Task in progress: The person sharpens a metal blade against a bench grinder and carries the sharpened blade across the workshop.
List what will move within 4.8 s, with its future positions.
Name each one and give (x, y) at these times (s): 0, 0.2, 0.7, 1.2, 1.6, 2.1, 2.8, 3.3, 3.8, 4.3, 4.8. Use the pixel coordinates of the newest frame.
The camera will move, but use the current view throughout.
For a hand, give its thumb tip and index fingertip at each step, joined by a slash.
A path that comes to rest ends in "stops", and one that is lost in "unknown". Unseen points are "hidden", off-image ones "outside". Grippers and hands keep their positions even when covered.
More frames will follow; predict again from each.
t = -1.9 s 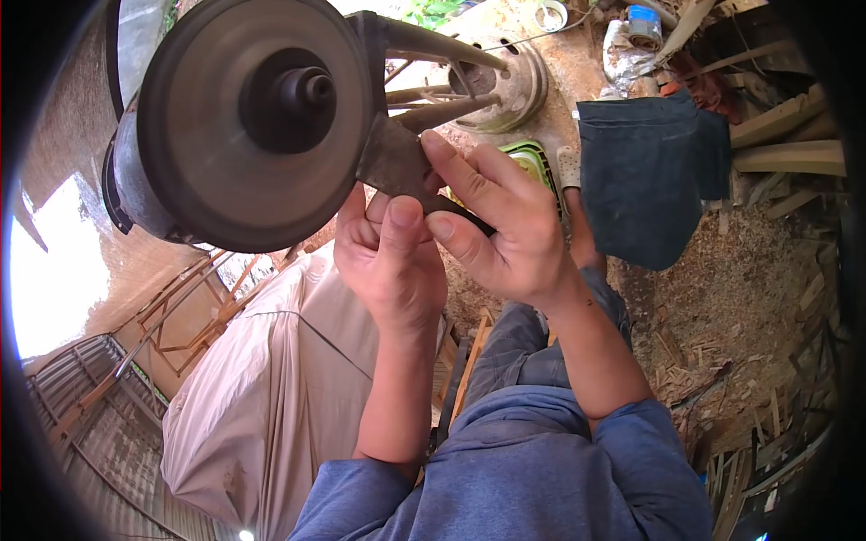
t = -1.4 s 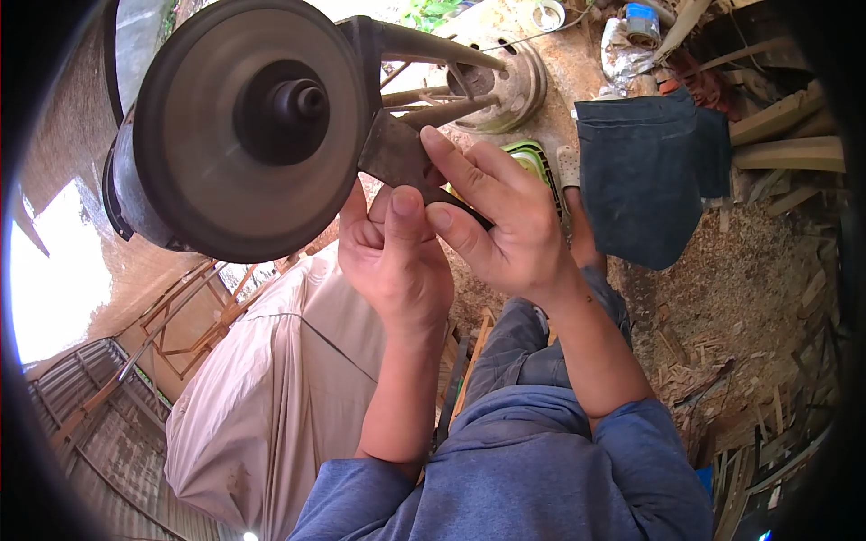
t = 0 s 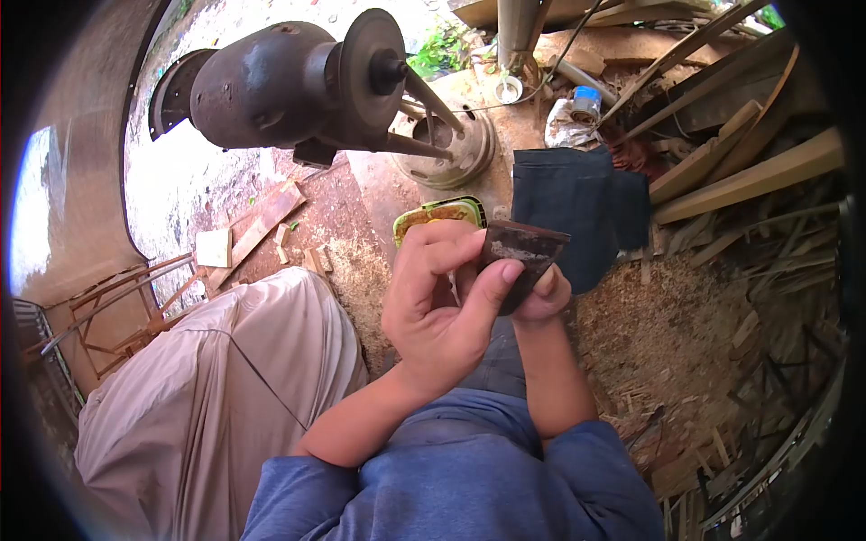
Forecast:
dark slotted metal plane blade: (521, 268) (509, 262) (492, 251) (527, 277) (530, 273) (519, 264) (477, 239) (460, 224) (462, 220) (467, 212) (435, 255)
left hand: (507, 272)/(479, 239) (497, 265)/(468, 231) (478, 255)/(454, 219) (505, 273)/(515, 245) (516, 272)/(522, 239) (499, 252)/(493, 216) (455, 209)/(455, 198) (427, 188)/(436, 168) (439, 205)/(434, 173) (425, 216)/(430, 203) (409, 234)/(413, 225)
right hand: (552, 273)/(479, 250) (547, 271)/(469, 249) (527, 265)/(454, 233) (559, 281)/(497, 274) (558, 267)/(504, 289) (553, 260)/(487, 264) (523, 228)/(465, 250) (475, 233)/(448, 203) (471, 249)/(466, 206) (476, 257)/(481, 196) (450, 283)/(449, 242)

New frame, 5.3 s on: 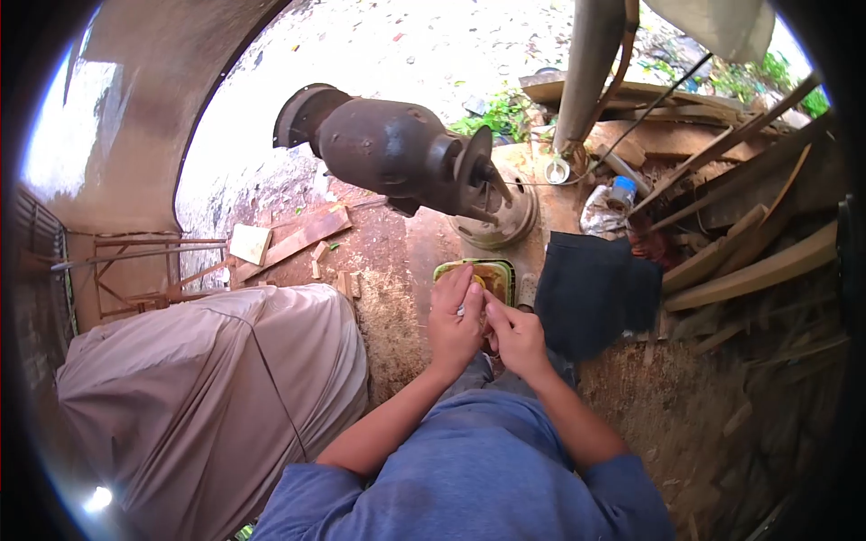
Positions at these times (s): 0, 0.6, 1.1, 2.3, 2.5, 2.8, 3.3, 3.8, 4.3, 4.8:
dark slotted metal plane blade: (487, 322) (547, 317) (512, 340) (358, 461) (353, 460) (357, 453) (359, 476) (367, 492) (384, 521) (399, 528)
left hand: (476, 289)/(472, 271) (391, 204)/(397, 225) (423, 254)/(427, 258) (358, 465)/(357, 462) (354, 461)/(356, 460) (357, 457)/(358, 454) (361, 481)/(365, 478) (366, 496)/(372, 494) (386, 524)/(388, 523) (405, 531)/(406, 533)
right hand: (491, 305)/(482, 293) (546, 300)/(540, 322) (509, 322)/(503, 339) (352, 465)/(355, 456) (356, 470)/(345, 461) (364, 458)/(347, 454) (367, 480)/(352, 478) (374, 491)/(362, 498) (387, 518)/(381, 527) (399, 524)/(399, 534)

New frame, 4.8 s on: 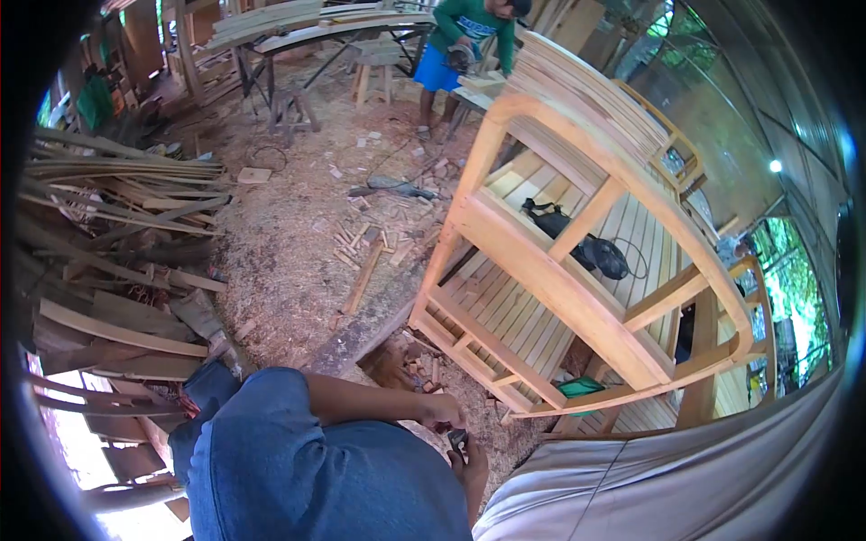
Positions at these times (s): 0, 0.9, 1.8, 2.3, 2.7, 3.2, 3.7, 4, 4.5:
dark slotted metal plane blade: (459, 444) (424, 472) (458, 520) outside outside outside outside outside hidden
left hand: (464, 429)/(462, 428) (423, 461)/(415, 459) (495, 497)/(481, 497) outside outside outside outside outside unknown
right hand: (447, 454)/(469, 434) (413, 482)/(435, 468) (445, 520)/(468, 523) outside outside outside outside outside unknown

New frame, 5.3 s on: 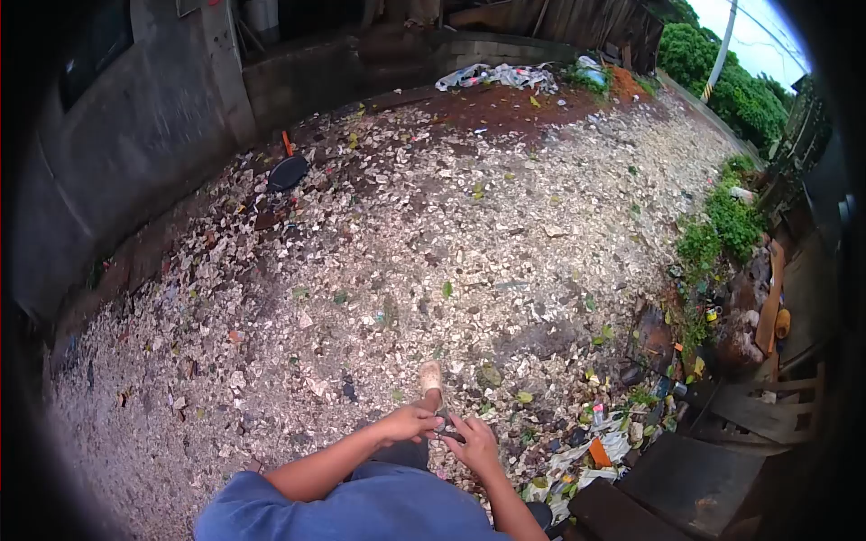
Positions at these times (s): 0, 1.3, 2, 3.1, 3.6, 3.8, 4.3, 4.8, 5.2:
dark slotted metal plane blade: (448, 430) (436, 95) (419, 57) (386, 1) outside outside outside outside outside
left hand: (442, 419)/(440, 426) (431, 96)/(430, 100) (414, 60)/(414, 61) outside/(384, 1) outside outside outside outside outside
right hand: (444, 440)/(453, 416) (441, 95)/(437, 89) (422, 54)/(419, 53) (387, 2)/(387, 1) outside outside outside outside outside

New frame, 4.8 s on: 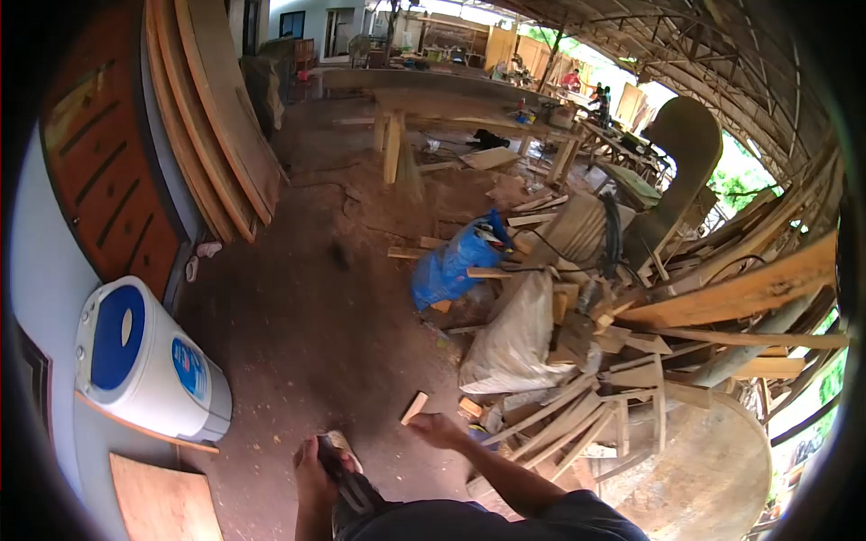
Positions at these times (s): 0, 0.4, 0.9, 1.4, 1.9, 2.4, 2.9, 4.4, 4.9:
dark slotted metal plane blade: (341, 473) (255, 305) (269, 171) (265, 126) (292, 95) (297, 83) (300, 72) (372, 60) (404, 56)
left hand: (309, 434)/(325, 442) (246, 272)/(257, 281) (268, 159)/(271, 164) (262, 117)/(264, 121) (291, 87)/(293, 91) (296, 80)/(298, 82) (302, 69)/(301, 72) (375, 58)/(372, 61) (406, 54)/(404, 58)
right hand: (407, 429)/(410, 425) (444, 403)/(450, 414) (374, 298)/(380, 306) (334, 199)/(336, 201) (342, 173)/(342, 179) (330, 125)/(331, 126) (338, 118)/(339, 121) (377, 75)/(377, 77) (406, 56)/(406, 57)

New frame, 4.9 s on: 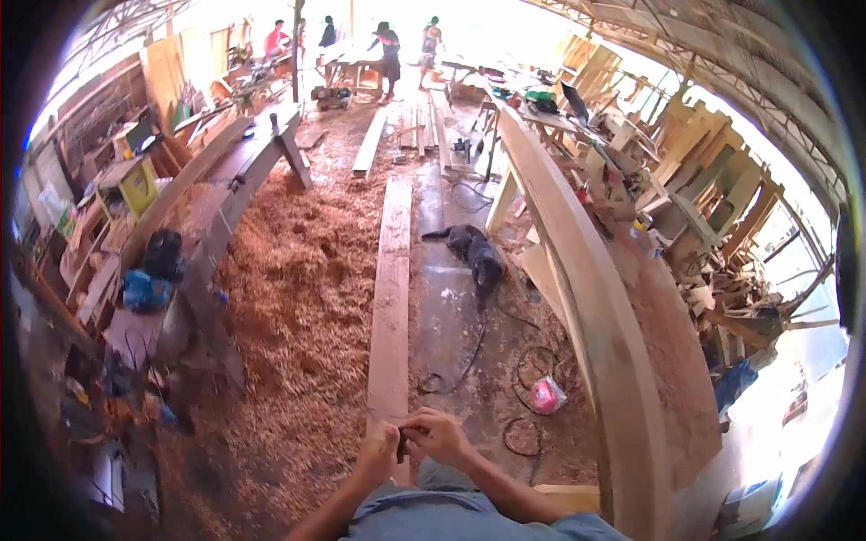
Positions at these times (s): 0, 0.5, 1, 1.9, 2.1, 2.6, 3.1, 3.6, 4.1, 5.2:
dark slotted metal plane blade: (402, 444) (393, 236) (380, 133) (400, 77) (393, 78) (385, 71) (383, 70) (395, 59) (411, 55) (431, 52)
left hand: (392, 429)/(403, 440) (390, 223)/(388, 242) (381, 121)/(383, 131) (402, 73)/(403, 76) (392, 74)/(394, 78) (389, 67)/(389, 70) (387, 69)/(386, 70) (397, 58)/(397, 59) (414, 54)/(413, 55) (435, 52)/(434, 53)
right hand: (406, 433)/(403, 426) (401, 225)/(404, 226) (420, 149)/(420, 152) (443, 134)/(445, 136) (432, 109)/(433, 112) (421, 125)/(423, 126) (419, 96)/(420, 98) (423, 93)/(424, 94) (426, 85)/(426, 85) (438, 74)/(437, 75)

